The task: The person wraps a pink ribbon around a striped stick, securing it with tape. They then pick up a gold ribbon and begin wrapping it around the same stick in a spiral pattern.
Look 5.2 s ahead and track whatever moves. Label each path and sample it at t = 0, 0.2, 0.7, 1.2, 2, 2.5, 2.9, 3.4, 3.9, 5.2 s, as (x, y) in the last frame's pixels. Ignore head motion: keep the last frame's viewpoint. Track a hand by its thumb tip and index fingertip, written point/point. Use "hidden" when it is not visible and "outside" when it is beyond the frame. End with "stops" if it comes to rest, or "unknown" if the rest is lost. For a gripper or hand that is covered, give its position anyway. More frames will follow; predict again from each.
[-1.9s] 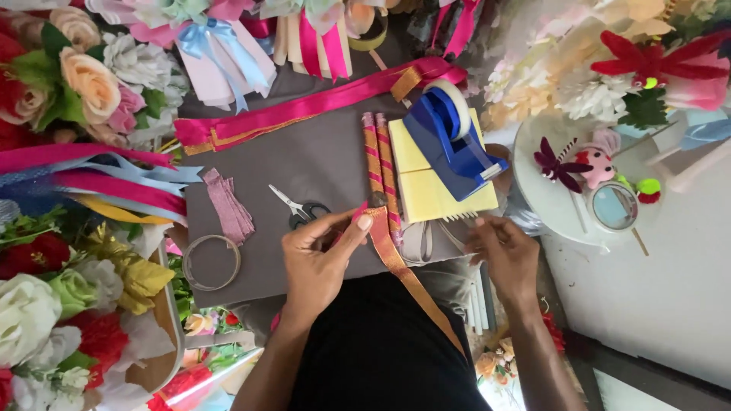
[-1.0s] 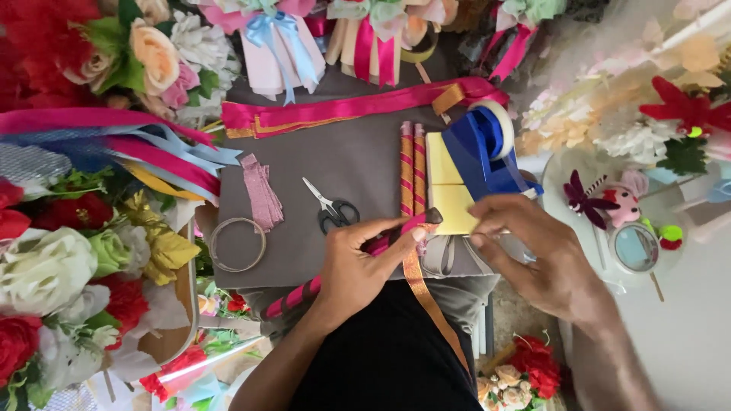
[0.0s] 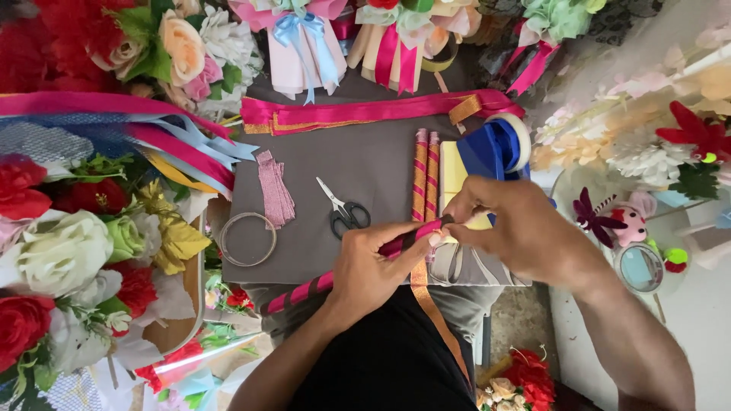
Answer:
pink striped stick: (385, 250) (387, 249) (387, 249) (392, 235) (385, 262) (391, 269) (397, 256) (392, 256) (389, 260) (393, 249)
gold glitter ribbon: (429, 306) (431, 307) (430, 307) (428, 302) (435, 276) (438, 277) (437, 273) (446, 268) (447, 246) (442, 249)
left hand: (437, 245)/(429, 222) (431, 240)/(430, 224) (426, 239)/(426, 228) (426, 226)/(427, 229) (411, 176)/(418, 206) (415, 180)/(431, 227) (421, 177)/(421, 236) (404, 171)/(401, 227) (403, 180)/(397, 234) (401, 168)/(405, 224)
right hand: (449, 232)/(460, 229) (451, 223)/(450, 214) (451, 229)/(444, 230) (437, 226)/(431, 215) (421, 200)/(427, 205) (424, 201)/(418, 203) (419, 197)/(416, 195) (424, 201)/(424, 204) (423, 204)/(419, 199) (421, 198)/(420, 204)

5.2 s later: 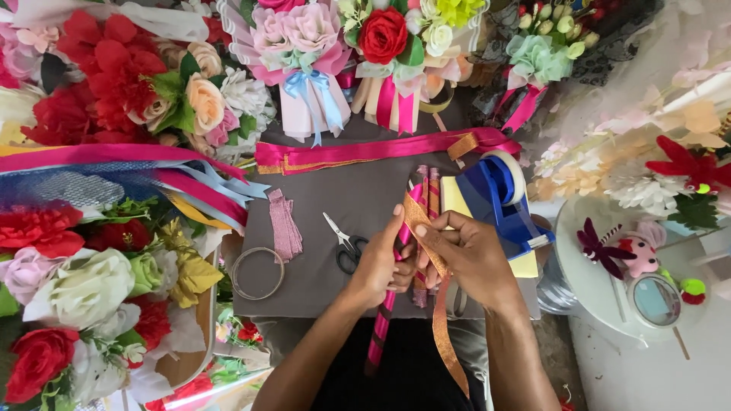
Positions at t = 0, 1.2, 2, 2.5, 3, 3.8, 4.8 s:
pink striped stick: (394, 280) (403, 267) (401, 264) (402, 261) (396, 256) (403, 253) (397, 251)
gold glitter ribbon: (441, 280) (442, 273) (445, 271) (440, 268) (439, 261) (438, 253) (431, 253)
left hand: (400, 202)/(405, 255) (413, 212)/(412, 267) (402, 207)/(412, 266) (414, 210)/(418, 267) (399, 204)/(400, 257) (404, 209)/(415, 268) (394, 211)/(393, 264)

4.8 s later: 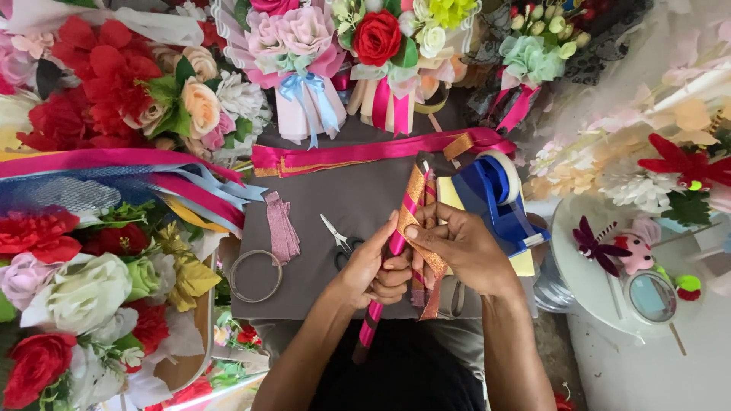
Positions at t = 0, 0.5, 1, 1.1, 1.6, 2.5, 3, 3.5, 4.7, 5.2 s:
pink striped stick: (394, 251) (403, 243) (396, 241) (396, 239) (401, 243) (394, 233) (401, 237) (404, 231) (401, 230) (409, 218)
gold glitter ribbon: (427, 252) (429, 248) (422, 245) (422, 244) (419, 241) (413, 231) (413, 229) (413, 219) (410, 222) (414, 211)
left hand: (391, 211)/(390, 263) (402, 210)/(412, 264) (396, 203)/(396, 255) (395, 200)/(393, 253) (396, 207)/(396, 262) (390, 197)/(392, 248) (395, 206)/(392, 257) (404, 202)/(411, 257) (394, 199)/(391, 250) (402, 200)/(408, 251)

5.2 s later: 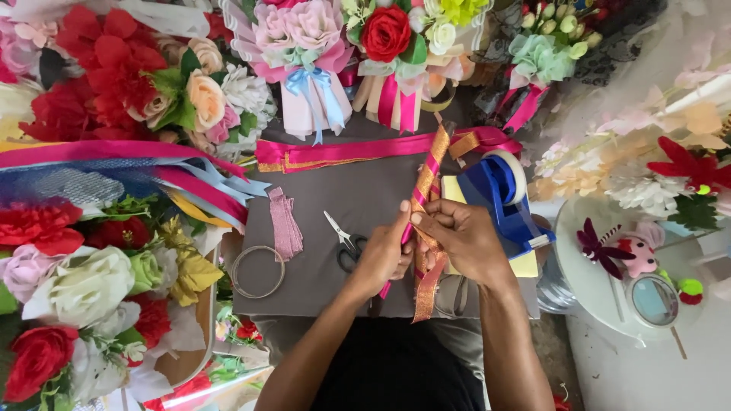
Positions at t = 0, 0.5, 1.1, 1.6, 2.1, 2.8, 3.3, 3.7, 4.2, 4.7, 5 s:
pink striped stick: (413, 217) (401, 213) (404, 219) (414, 212) (404, 207) (409, 210) (414, 202) (412, 200) (408, 199) (407, 199) (413, 197)
left hand: (407, 199)/(411, 251) (391, 187)/(395, 239) (396, 196)/(393, 246) (408, 197)/(414, 248) (391, 187)/(397, 239) (395, 196)/(393, 244) (400, 198)/(412, 251) (398, 199)/(410, 246) (397, 202)/(416, 229) stops

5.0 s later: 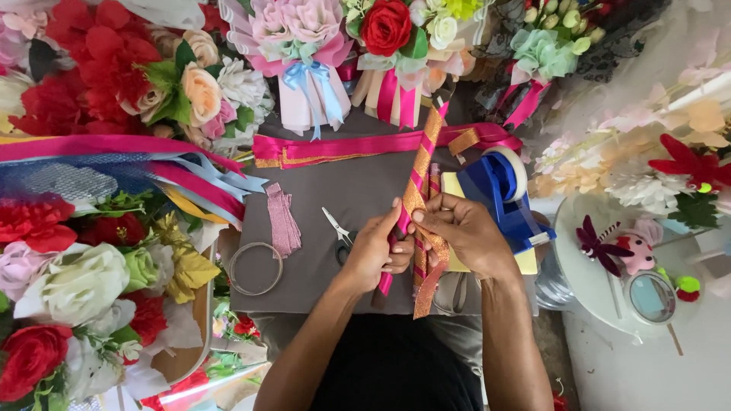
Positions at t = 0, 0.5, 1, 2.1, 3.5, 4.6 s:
pink striped stick: (413, 194) (426, 191) (417, 189) (421, 187) (419, 182) (410, 173)
left hand: (397, 196)/(412, 229) (403, 199)/(419, 246) (401, 195)/(405, 244) (400, 196)/(409, 249) (395, 199)/(393, 252) (386, 196)/(386, 245)
right hand: (421, 216)/(424, 217) (423, 213)/(420, 215) (418, 213)/(418, 215) (415, 218)/(413, 217) (409, 224)/(407, 227) (404, 222)/(407, 224)

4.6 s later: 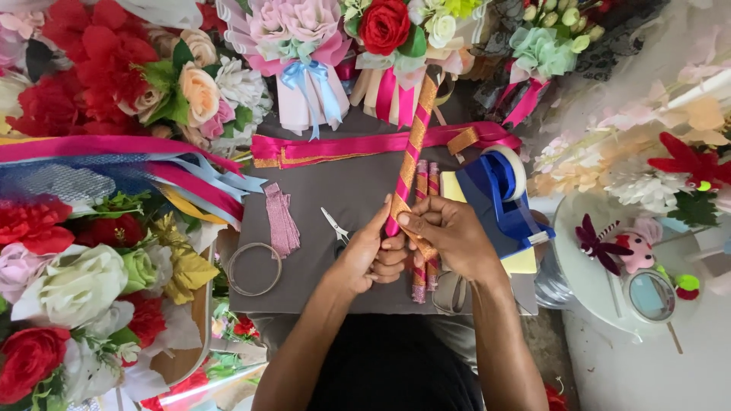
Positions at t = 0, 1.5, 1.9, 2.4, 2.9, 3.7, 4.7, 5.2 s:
pink striped stick: (408, 171) (409, 166) (420, 167) (425, 161) (414, 156) (429, 156) (415, 152) (427, 155)
gold glitter ribbon: (401, 202) (402, 199) (411, 196) (416, 190) (407, 184) (418, 182) (407, 178) (417, 184)
left hand: (385, 194)/(384, 244) (387, 191)/(390, 240) (393, 199)/(390, 247) (405, 197)/(413, 251) (389, 191)/(392, 243) (393, 201)/(405, 241) (387, 194)/(385, 243) (394, 202)/(397, 257)

